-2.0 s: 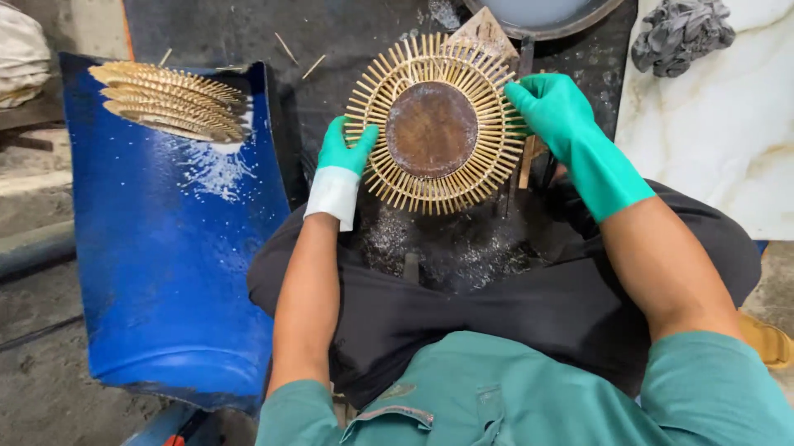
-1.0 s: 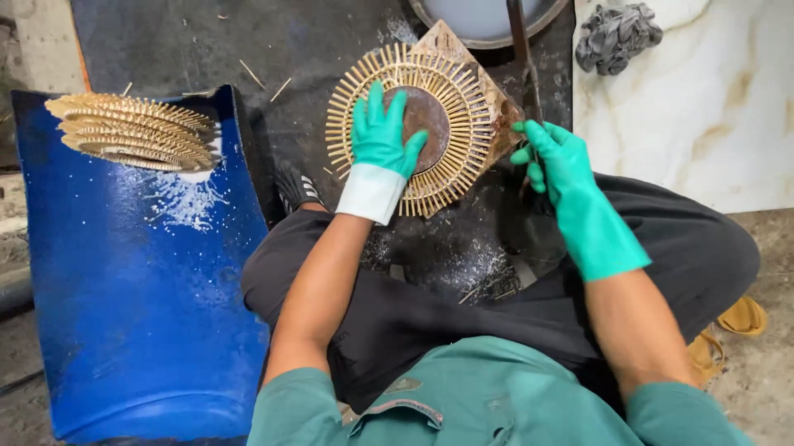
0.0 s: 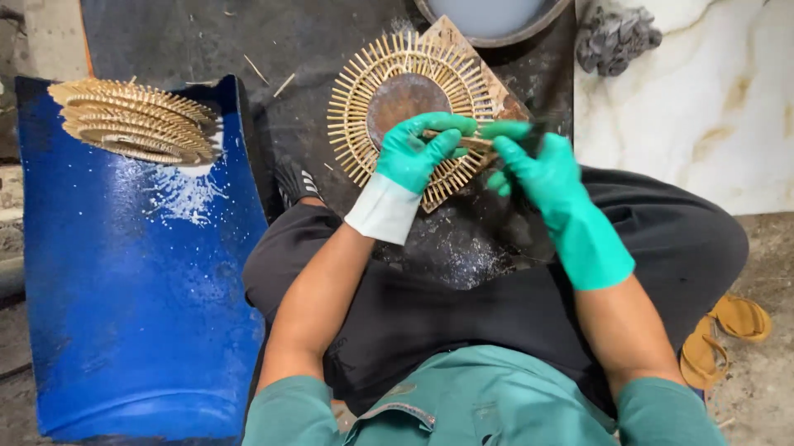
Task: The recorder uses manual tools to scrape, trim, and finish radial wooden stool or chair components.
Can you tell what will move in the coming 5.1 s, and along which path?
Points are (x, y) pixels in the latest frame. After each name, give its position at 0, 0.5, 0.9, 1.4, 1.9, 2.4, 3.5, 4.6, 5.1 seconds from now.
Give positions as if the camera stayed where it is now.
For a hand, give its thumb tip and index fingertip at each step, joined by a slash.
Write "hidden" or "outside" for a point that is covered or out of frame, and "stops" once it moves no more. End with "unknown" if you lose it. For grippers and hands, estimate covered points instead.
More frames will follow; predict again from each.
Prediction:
long dark metal file: (538, 130) (562, 87) (545, 85) (553, 90) (650, 57) (611, 170) (569, 95) (577, 142) (530, 199)
flat bamboo stick: (474, 142) (504, 122) (501, 126) (506, 124) (553, 121) (483, 168) (509, 127) (525, 165) (493, 231)
left hand: (448, 132)/(454, 119) (423, 156)/(395, 91) (424, 156)/(406, 83) (428, 149)/(411, 79) (426, 150)/(414, 86) (430, 147)/(419, 78) (432, 158)/(424, 88) (436, 161)/(427, 86) (433, 154)/(421, 84)
right hand: (496, 143)/(490, 133) (522, 124)/(535, 125) (515, 130)/(526, 132) (520, 127)/(532, 130) (581, 119)/(570, 107) (507, 164)/(502, 151) (523, 128)/(534, 132) (548, 164)/(542, 151) (514, 213)/(511, 190)

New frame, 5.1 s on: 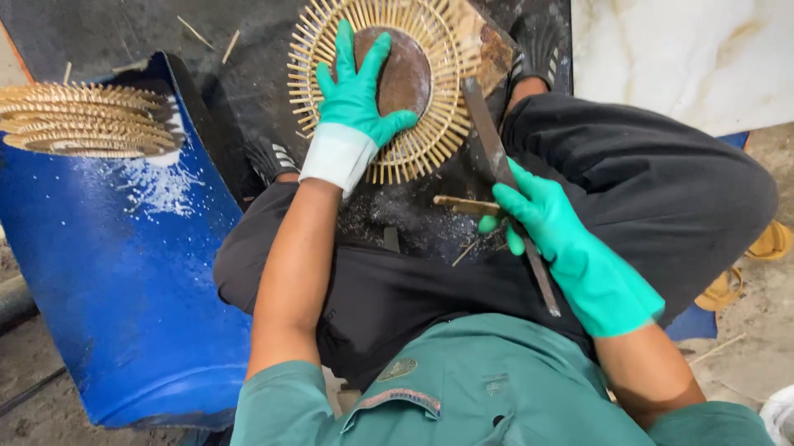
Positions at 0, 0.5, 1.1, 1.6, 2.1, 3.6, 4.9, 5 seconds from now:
round spoked rattan piece with brown center: (386, 78) (389, 85) (391, 84) (389, 84) (392, 86) (380, 86) (372, 74) (370, 71)
long dark metal file: (510, 192) (514, 182) (523, 194) (510, 182) (506, 224) (533, 92) (617, 104) (611, 92)
flat bamboo stick: (481, 207) (479, 197) (483, 206) (476, 193) (477, 228) (487, 83) (470, 113) (465, 105)
left hand: (411, 122)/(386, 39) (410, 130)/(390, 54) (412, 132)/(390, 53) (410, 128)/(379, 53) (419, 117)/(372, 49) (401, 143)/(370, 55) (399, 131)/(380, 52) (397, 124)/(378, 45)
right hand: (502, 187)/(500, 156) (503, 178)/(507, 141) (504, 196)/(506, 159) (497, 174)/(498, 139) (489, 216)/(488, 186) (508, 82)/(529, 65) (487, 87)/(483, 75) (485, 101)/(481, 90)

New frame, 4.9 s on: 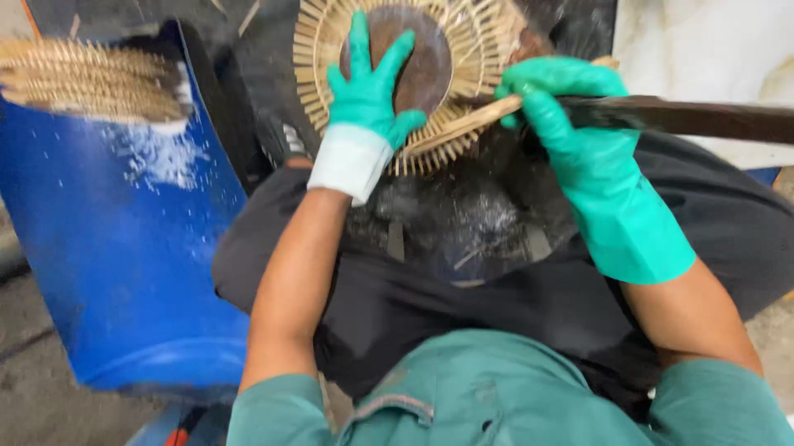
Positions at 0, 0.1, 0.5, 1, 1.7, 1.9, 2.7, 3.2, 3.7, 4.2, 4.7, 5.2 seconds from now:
round spoked rattan piece with brown center: (398, 62) (396, 59) (402, 59) (410, 68) (409, 75) (414, 68) (407, 71) (400, 88) (402, 93) (399, 83) stops
long dark metal file: (658, 115) (652, 102) (652, 113) (606, 53) (602, 48) (590, 45) (643, 47) (635, 121) (647, 98) (576, 37) (617, 44) (593, 35)
flat bamboo stick: (496, 111) (492, 103) (502, 105) (551, 66) (550, 53) (542, 59) (542, 74) (495, 125) (502, 124) (522, 71) (492, 80) (533, 61)
left hand: (420, 124)/(408, 39) (418, 116)/(407, 32) (404, 125)/(422, 59) (426, 127)/(411, 46) (426, 131)/(407, 50) (434, 128)/(413, 39) (421, 130)/(413, 48) (402, 124)/(414, 62) (381, 131)/(414, 87) (417, 139)/(396, 56) (414, 145)/(399, 61) (416, 138)/(397, 60)
right hand: (518, 86)/(515, 73) (514, 100)/(511, 88) (526, 92)/(524, 80) (563, 56)/(582, 56) (563, 47)/(581, 44) (554, 55)/(578, 49) (567, 64)/(569, 67) (522, 106)/(518, 95) (527, 102)/(529, 92) (528, 68)/(551, 57) (518, 58)/(524, 51) (547, 52)/(574, 50)

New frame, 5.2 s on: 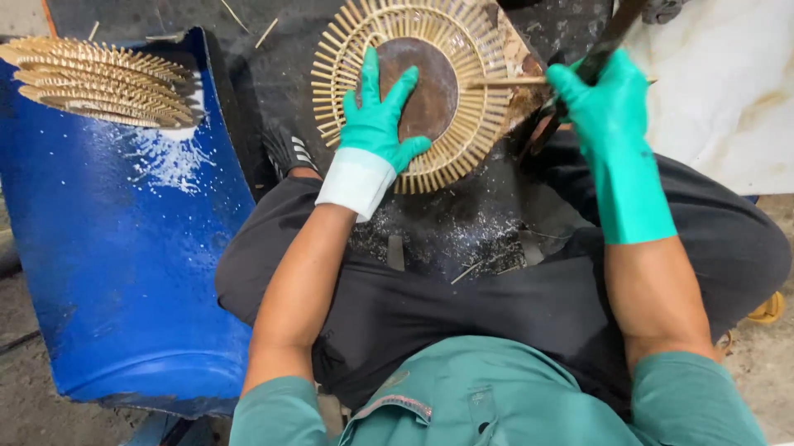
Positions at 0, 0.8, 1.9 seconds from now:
round spoked rattan piece with brown center: (411, 90) (440, 107) (441, 127)
long dark metal file: (595, 62) (579, 81) hidden
left hand: (425, 146)/(413, 70) (424, 135)/(388, 62) (433, 151)/(392, 59)
right hand: (553, 74)/(578, 74) (537, 95)/(565, 92) (459, 49)/(491, 46)

